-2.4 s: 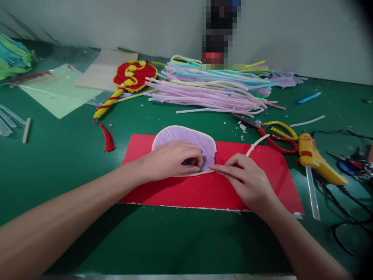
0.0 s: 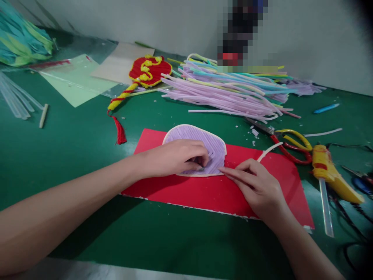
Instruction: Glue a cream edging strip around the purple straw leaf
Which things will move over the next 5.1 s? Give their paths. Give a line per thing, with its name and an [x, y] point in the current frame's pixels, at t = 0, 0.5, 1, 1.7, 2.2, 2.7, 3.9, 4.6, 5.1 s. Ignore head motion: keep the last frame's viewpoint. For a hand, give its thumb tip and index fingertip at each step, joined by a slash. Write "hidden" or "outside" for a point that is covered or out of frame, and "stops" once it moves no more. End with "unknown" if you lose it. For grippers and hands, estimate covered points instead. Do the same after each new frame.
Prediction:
left hand: [199, 166]/[203, 168] [199, 166]/[202, 168] [197, 166]/[202, 169] [198, 167]/[201, 169] [200, 182]/[203, 170] [193, 175]/[203, 171] [197, 166]/[202, 168] stops

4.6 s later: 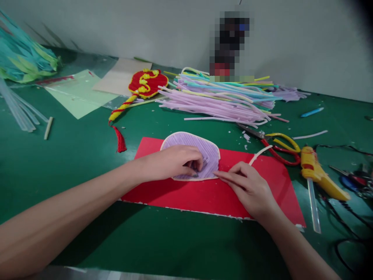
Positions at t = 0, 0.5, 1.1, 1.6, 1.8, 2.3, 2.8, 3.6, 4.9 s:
left hand: [194, 170]/[197, 172] [195, 171]/[197, 173] [197, 171]/[197, 173] [197, 171]/[198, 172] [197, 170]/[198, 172] [202, 173]/[198, 172] [196, 169]/[199, 173] [190, 172]/[199, 174] [189, 172]/[198, 175]

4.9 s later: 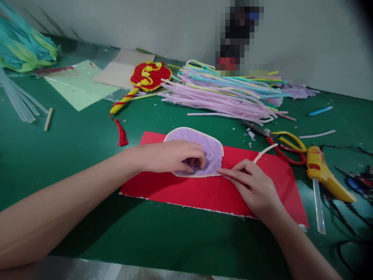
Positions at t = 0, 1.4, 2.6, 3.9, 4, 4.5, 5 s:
left hand: [192, 168]/[201, 172] [194, 167]/[202, 172] [198, 161]/[203, 169] [193, 169]/[200, 167] [193, 169]/[200, 167] [194, 180]/[197, 172] [188, 177]/[193, 175]

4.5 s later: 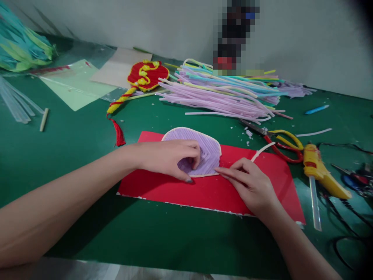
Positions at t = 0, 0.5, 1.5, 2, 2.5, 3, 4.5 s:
left hand: [192, 179]/[194, 171] [186, 176]/[191, 175] [186, 175]/[192, 175] [192, 167]/[192, 174] [191, 167]/[193, 173] [193, 177]/[193, 173] [196, 176]/[200, 176]

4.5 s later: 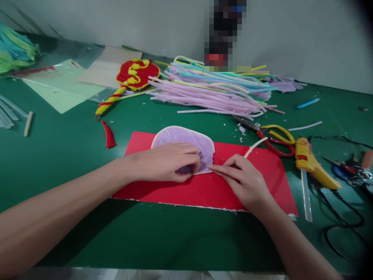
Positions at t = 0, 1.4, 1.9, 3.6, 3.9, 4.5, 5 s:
purple straw leaf: [185, 145] [184, 144] [184, 144] [190, 150] [187, 147] [183, 144] [184, 141]
cream edging strip: [210, 171] [211, 170] [213, 172] [217, 173] [217, 173] [195, 190] [192, 182]
yellow hot glue gun: [311, 161] [311, 161] [311, 161] hidden hidden [340, 148] [232, 150]
left hand: [189, 175]/[193, 175] [195, 173]/[200, 172] [206, 165]/[202, 165] [191, 181]/[205, 156] [185, 171]/[208, 157] [158, 157]/[157, 139] [154, 145]/[158, 145]
right hand: [222, 169]/[208, 166] [222, 169]/[209, 165] [221, 170]/[215, 172] unknown

